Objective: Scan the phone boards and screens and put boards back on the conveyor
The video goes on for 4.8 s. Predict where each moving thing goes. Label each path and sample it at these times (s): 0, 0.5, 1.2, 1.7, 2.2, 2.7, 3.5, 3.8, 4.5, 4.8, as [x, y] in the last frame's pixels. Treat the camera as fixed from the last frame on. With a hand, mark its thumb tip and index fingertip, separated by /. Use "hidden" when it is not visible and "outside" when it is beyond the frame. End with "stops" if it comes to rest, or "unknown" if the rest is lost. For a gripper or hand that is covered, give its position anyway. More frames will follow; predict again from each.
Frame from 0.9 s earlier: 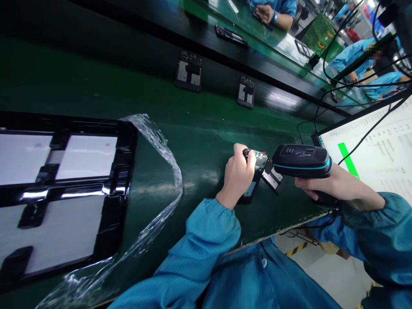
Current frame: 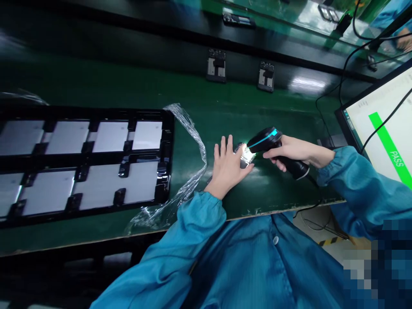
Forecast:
black handheld barcode scanner: [267, 141] [270, 142] [274, 144] [274, 147] [273, 145] [282, 141] [296, 128] [302, 124] [355, 79] [340, 72]
phone board with screen: [241, 160] [242, 161] [243, 160] [243, 159] [247, 158] [254, 153] [265, 150] [268, 149] [258, 157] [248, 163]
phone board with screen: [266, 76] [266, 76] [266, 76] [266, 76] [266, 76] [266, 76] [266, 76] [266, 76] [266, 76] [357, 52]
right hand: [262, 157]/[273, 160] [264, 160]/[277, 161] [267, 161]/[279, 162] [267, 163]/[278, 166] [265, 160]/[277, 162] [275, 157]/[285, 159] [290, 142]/[296, 147] [294, 139]/[302, 144] [334, 95]/[343, 94] [333, 78]/[343, 77]

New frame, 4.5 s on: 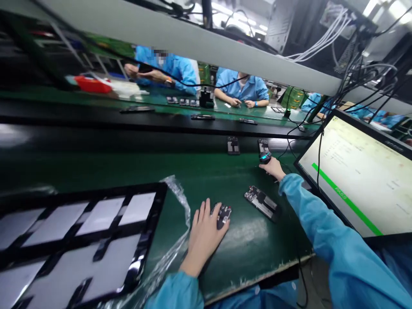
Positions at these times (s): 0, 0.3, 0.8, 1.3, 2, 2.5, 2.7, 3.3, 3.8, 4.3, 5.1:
black handheld barcode scanner: [265, 158] [261, 153] [277, 198] [212, 141] [231, 192] [193, 188] [194, 190] [191, 189] [193, 189] [193, 184] [182, 183]
phone board with screen: [220, 223] [213, 229] [209, 235] [203, 218] [169, 216] [167, 216] [165, 218] [162, 219] [163, 219] [161, 223] [164, 221]
phone board with screen: [263, 147] [262, 148] [268, 193] [260, 190] [252, 185] stops
phone board with screen: [233, 145] [233, 145] [233, 145] [235, 158] [238, 178] hidden hidden hidden hidden hidden hidden
left hand: [225, 219]/[220, 204] [217, 231]/[212, 215] [215, 239]/[210, 220] [205, 218]/[207, 205] [189, 215]/[182, 201] [189, 215]/[181, 200] [188, 215]/[180, 200] [187, 216]/[178, 201] [188, 215]/[179, 200] [189, 214]/[180, 199] [193, 219]/[186, 195]
right hand: [259, 166]/[264, 165] [258, 156]/[264, 155] [274, 207]/[277, 202] [204, 142]/[208, 142] [226, 202]/[232, 194] [193, 201]/[200, 201] [194, 202]/[202, 202] [191, 201]/[201, 203] [194, 200]/[203, 202] [191, 196]/[199, 199] [182, 195]/[193, 198]

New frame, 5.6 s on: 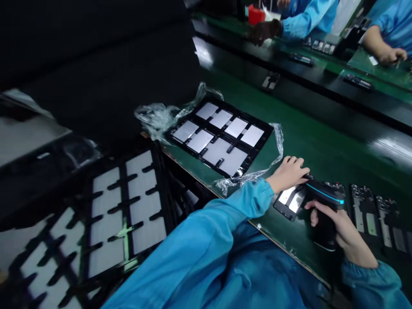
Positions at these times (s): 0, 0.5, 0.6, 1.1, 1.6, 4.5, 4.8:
black handheld barcode scanner: [325, 197] [323, 183] [324, 185] [321, 192] [320, 192] outside [411, 279]
phone board with screen: [293, 197] [393, 136] stops
phone board with screen: [336, 196] [336, 196] [336, 196] [336, 196] [336, 196] [355, 198] [354, 201]
flat silver phone battery: [200, 141] [210, 145] [211, 139] [304, 170] [305, 170] outside outside
left hand: [309, 180]/[309, 174] [209, 145]/[211, 136] [209, 141]/[210, 131] [293, 157]/[291, 148] [293, 156]/[292, 149] [348, 169]/[362, 179] [373, 194]/[344, 176]
right hand: [314, 201]/[308, 205] [316, 188]/[308, 179] [317, 191]/[308, 182] [314, 203]/[308, 188] [314, 202]/[308, 190] [403, 261]/[390, 274] [385, 278]/[391, 290]

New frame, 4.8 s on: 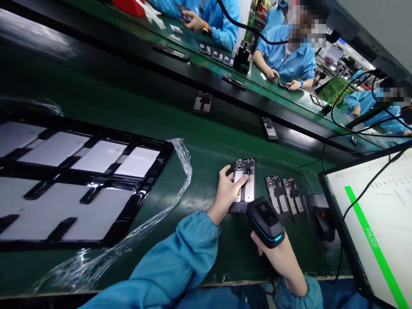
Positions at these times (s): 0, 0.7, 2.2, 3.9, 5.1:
black handheld barcode scanner: [265, 221] [250, 217] [249, 231] [232, 192] [257, 217]
phone board with screen: [243, 185] [237, 183] [225, 185] [219, 222] [223, 220]
flat silver phone battery: [137, 161] [137, 161] [137, 161] [137, 140] [219, 229]
left hand: [248, 176]/[236, 167] [230, 169]/[233, 177] [222, 170]/[217, 173] [146, 133]/[144, 119] [219, 237]/[211, 207]
right hand: [252, 231]/[259, 235] [238, 230]/[240, 224] [230, 251]/[231, 235] [224, 205]/[221, 194] [248, 222]/[247, 204]

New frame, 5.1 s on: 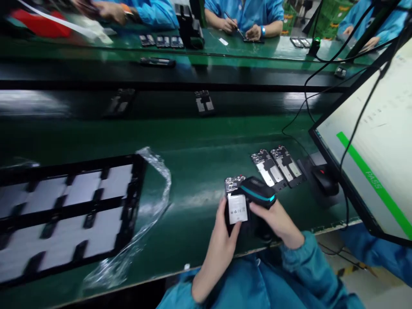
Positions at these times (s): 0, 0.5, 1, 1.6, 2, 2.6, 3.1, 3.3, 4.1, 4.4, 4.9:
black handheld barcode scanner: [257, 193] [256, 191] [261, 191] [234, 200] [231, 179] [237, 212] [232, 209] [219, 220] [226, 218] [229, 220] [222, 233]
phone board with screen: [236, 202] [254, 155] [270, 112] stops
phone board with screen: [204, 102] [204, 102] [202, 113] [216, 153] [222, 155] [233, 172] [231, 171] [232, 171] [227, 174] stops
flat silver phone battery: [237, 209] [255, 162] [272, 116] stops
right hand: [247, 199]/[247, 184] [245, 214]/[250, 189] [254, 209]/[253, 213] [220, 221]/[227, 227] [207, 195]/[223, 183] [231, 233]/[234, 228] [228, 228]/[227, 223] [217, 238]/[208, 218] [219, 239]/[210, 220] [223, 243]/[211, 223] [215, 257]/[201, 233]

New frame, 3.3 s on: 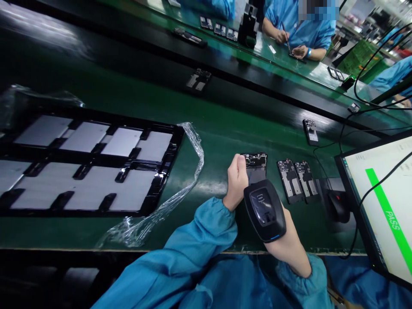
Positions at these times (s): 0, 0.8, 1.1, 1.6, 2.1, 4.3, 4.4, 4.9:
black handheld barcode scanner: [265, 211] [273, 211] [276, 213] [275, 223] [260, 218] [285, 171] [284, 171] [282, 174]
phone board with screen: [255, 169] [253, 172] [255, 172] [255, 172] [259, 168] [275, 189] stops
flat silver phone battery: [121, 142] [121, 142] [121, 142] [121, 142] [121, 142] hidden [183, 145] [263, 156]
left hand: [242, 156]/[245, 167] [243, 156]/[242, 168] [244, 159]/[243, 163] [249, 161]/[244, 160] [254, 159]/[247, 158] unknown
right hand: [259, 225]/[257, 207] [263, 227]/[260, 208] [266, 231]/[262, 212] [263, 240]/[259, 217] [253, 238]/[249, 208] [280, 178]/[276, 169] [279, 179]/[276, 170] [279, 184]/[275, 169]

